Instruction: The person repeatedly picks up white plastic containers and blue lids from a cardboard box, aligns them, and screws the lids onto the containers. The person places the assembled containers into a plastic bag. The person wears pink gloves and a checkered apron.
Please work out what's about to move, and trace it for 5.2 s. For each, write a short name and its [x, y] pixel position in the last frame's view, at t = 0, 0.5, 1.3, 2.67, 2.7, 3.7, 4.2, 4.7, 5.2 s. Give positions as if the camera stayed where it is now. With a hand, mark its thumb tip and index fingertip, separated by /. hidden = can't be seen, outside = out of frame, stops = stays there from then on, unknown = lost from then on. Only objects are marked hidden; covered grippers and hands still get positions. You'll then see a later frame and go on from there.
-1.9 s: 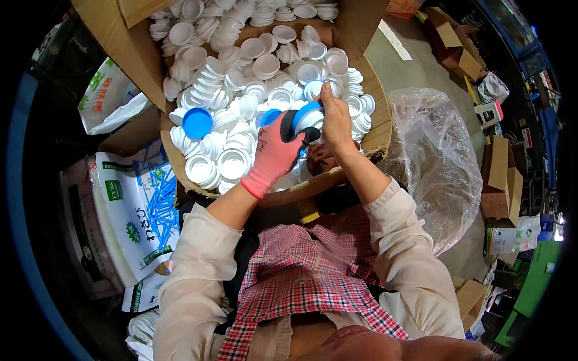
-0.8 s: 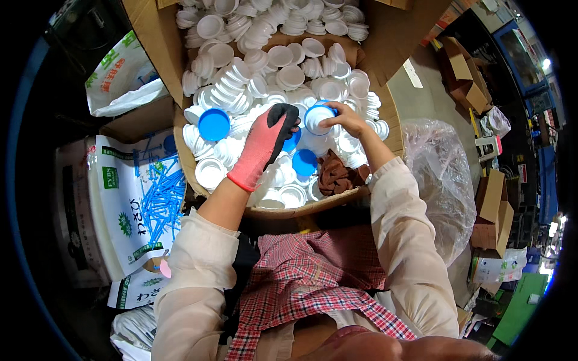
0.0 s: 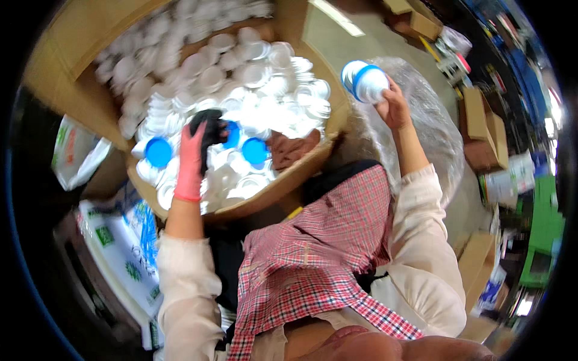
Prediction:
blue plastic lid: [256, 151] [256, 151] [252, 143] [200, 114] [201, 114] [213, 133] [217, 124] [230, 119] [221, 130]
white plastic container: hidden hidden hidden hidden hidden [244, 121] [269, 99] [251, 115] [241, 120]
left hand: [210, 116]/[221, 115] [222, 116]/[228, 116] [195, 119]/[200, 114] [201, 117]/[203, 92] [192, 116]/[200, 92] [186, 117]/[215, 105] [188, 108]/[226, 91] [226, 128]/[235, 103] [226, 122]/[235, 99]
right hand: [381, 95]/[370, 76] [370, 162]/[373, 165] [253, 128]/[250, 125] [295, 119]/[292, 110] [291, 121]/[287, 110] [249, 144]/[235, 100] [280, 107]/[269, 81] [250, 134]/[250, 99] [248, 141]/[240, 102]

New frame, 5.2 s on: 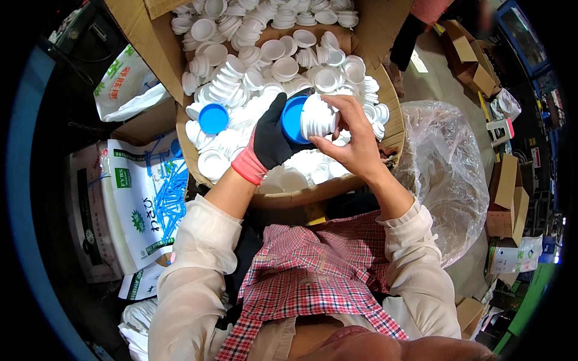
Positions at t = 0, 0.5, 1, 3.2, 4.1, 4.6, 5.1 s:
blue plastic lid: [294, 119] [295, 121] [299, 115] hidden hidden hidden [353, 124]
blue plastic lid: hidden hidden hidden [291, 122] [304, 125] [304, 108] [284, 98]
white plastic container: [318, 117] [311, 121] [310, 121] hidden hidden hidden [350, 122]
brown cloth: [387, 153] [387, 153] [387, 153] [387, 153] [335, 116] [354, 119] [381, 135]
left hand: [302, 114]/[312, 96] [310, 130]/[309, 99] [309, 121]/[309, 95] [290, 127]/[294, 113] [313, 115]/[322, 100] [304, 107]/[311, 92] [250, 79]/[293, 75]
right hand: [317, 139]/[323, 100] [312, 145]/[315, 105] [310, 145]/[313, 106] [312, 111]/[308, 105] [335, 133]/[334, 117] [362, 121]/[357, 111] [316, 136]/[313, 123]

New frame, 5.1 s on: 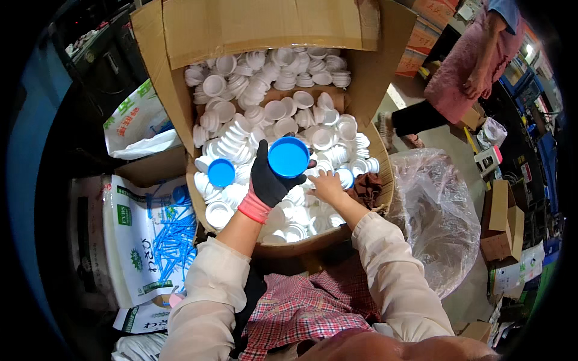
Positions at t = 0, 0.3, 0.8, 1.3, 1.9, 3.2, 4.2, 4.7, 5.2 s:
blue plastic lid: [288, 157] [283, 158] [297, 164] [306, 166] [297, 163] [302, 175] [324, 171] [341, 156] [349, 159]
white plastic container: hidden hidden [331, 185] [326, 192] [352, 160] [316, 177] [330, 179] [340, 164] [348, 161]
left hand: [261, 140]/[296, 137] [251, 141]/[285, 134] [275, 152]/[295, 150] [277, 147]/[307, 144] [269, 142]/[304, 138] [309, 172]/[317, 155] [328, 193]/[324, 164] [290, 171]/[284, 150] [217, 173]/[211, 156]
right hand: [313, 190]/[310, 178] [311, 175]/[313, 154] [338, 205]/[323, 172] [330, 208]/[322, 172] [364, 171]/[368, 157] [321, 195]/[320, 166] [346, 151]/[334, 166] [336, 158]/[340, 150] [334, 162]/[336, 151]

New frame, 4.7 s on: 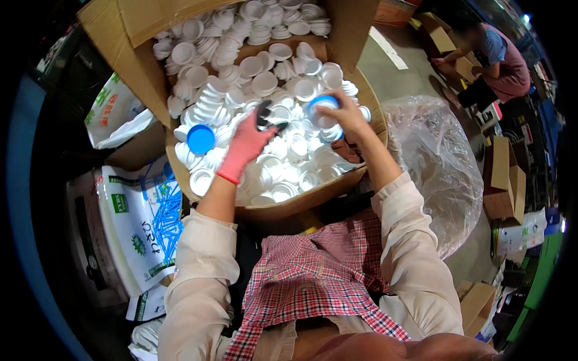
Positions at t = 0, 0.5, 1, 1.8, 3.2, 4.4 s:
blue plastic lid: [322, 105] [333, 108] [342, 112] stops
blue plastic lid: [201, 139] [201, 137] [207, 126] [304, 118] [264, 127] [264, 121]
white plastic container: [323, 114] [333, 111] [340, 108] stops
white plastic container: hidden hidden hidden hidden [294, 125] [314, 124]
brown cloth: [348, 151] [348, 151] [348, 151] [312, 132] [358, 132] [358, 132]
left hand: [268, 127]/[259, 106] [197, 142]/[188, 126] [198, 124]/[196, 120] [304, 155]/[303, 131] [235, 109]/[271, 103] [232, 103]/[266, 96]
right hand: [317, 108]/[322, 99] [319, 113]/[320, 101] [303, 157]/[300, 138] [307, 157]/[305, 136] [302, 133]/[310, 126] [317, 154]/[317, 109]

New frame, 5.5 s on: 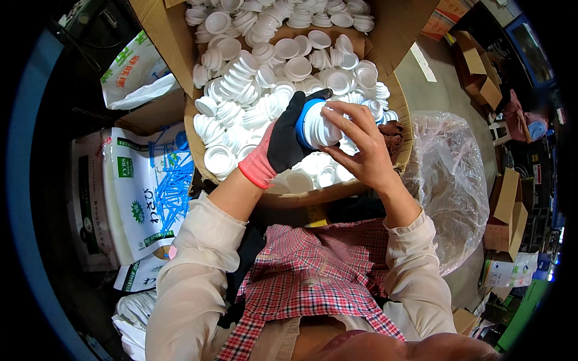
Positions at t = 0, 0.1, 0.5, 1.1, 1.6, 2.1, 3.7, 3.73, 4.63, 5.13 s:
blue plastic lid: [359, 130] [359, 130] [359, 130] [359, 130] [359, 130] [359, 130] [413, 224] [414, 224] hidden hidden
blue plastic lid: [373, 113] [373, 113] [373, 113] [372, 110] [371, 108] [328, 111] [356, 162] [359, 161] [360, 155] [382, 166]
blue plastic lid: [305, 124] [304, 123] [326, 124] [325, 106] [309, 111] [319, 127] [349, 150] [351, 152] [358, 136] [377, 146]
white plastic container: [371, 109] [371, 109] [371, 109] [372, 107] [373, 105] [321, 109] [349, 170] [351, 170] [353, 162] [374, 174]
white plastic container: [322, 125] [325, 127] [336, 134] [329, 114] [309, 109] [319, 123] hidden hidden [356, 141] [377, 152]
left hand: [330, 135]/[330, 100] [328, 129]/[326, 98] [339, 143]/[338, 100] [319, 118]/[324, 108] [293, 98]/[308, 96] [300, 105]/[316, 100] [342, 171]/[349, 155] [346, 169]/[348, 156] [343, 161]/[353, 129] [363, 165]/[362, 128]

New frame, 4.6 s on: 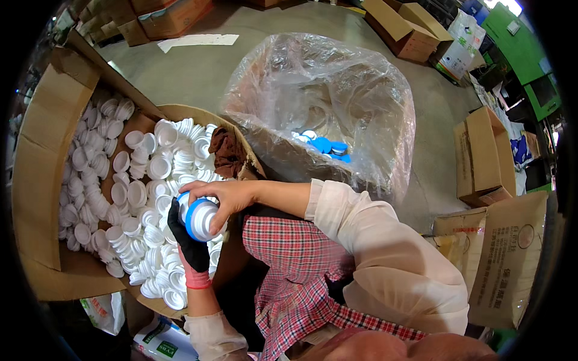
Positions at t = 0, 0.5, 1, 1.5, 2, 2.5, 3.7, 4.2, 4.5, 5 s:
blue plastic lid: [196, 218] [207, 211] hidden hidden hidden hidden hidden hidden hidden hidden
white plastic container: [206, 220] [217, 214] hidden hidden hidden hidden hidden hidden hidden hidden
white plastic container: [187, 210] [197, 204] hidden hidden hidden hidden hidden hidden hidden hidden
handful of blue lids: hidden hidden hidden hidden hidden hidden hidden hidden [159, 303] [134, 290]
left hand: [204, 225]/[178, 205] [209, 216]/[180, 196] [172, 221]/[171, 204] [140, 289]/[128, 285] [193, 249]/[161, 232] [113, 238]/[97, 245] [157, 315]/[149, 317] [179, 286]/[166, 274] [161, 298]/[157, 300] [145, 294]/[117, 286]
right hand: [216, 235]/[194, 209] [228, 228]/[205, 203] [326, 157]/[329, 155] [234, 150]/[233, 143] [185, 226]/[181, 215] [182, 203]/[174, 193] [224, 276]/[199, 269] [234, 275]/[213, 263] [232, 276]/[211, 262] [229, 273]/[210, 263]

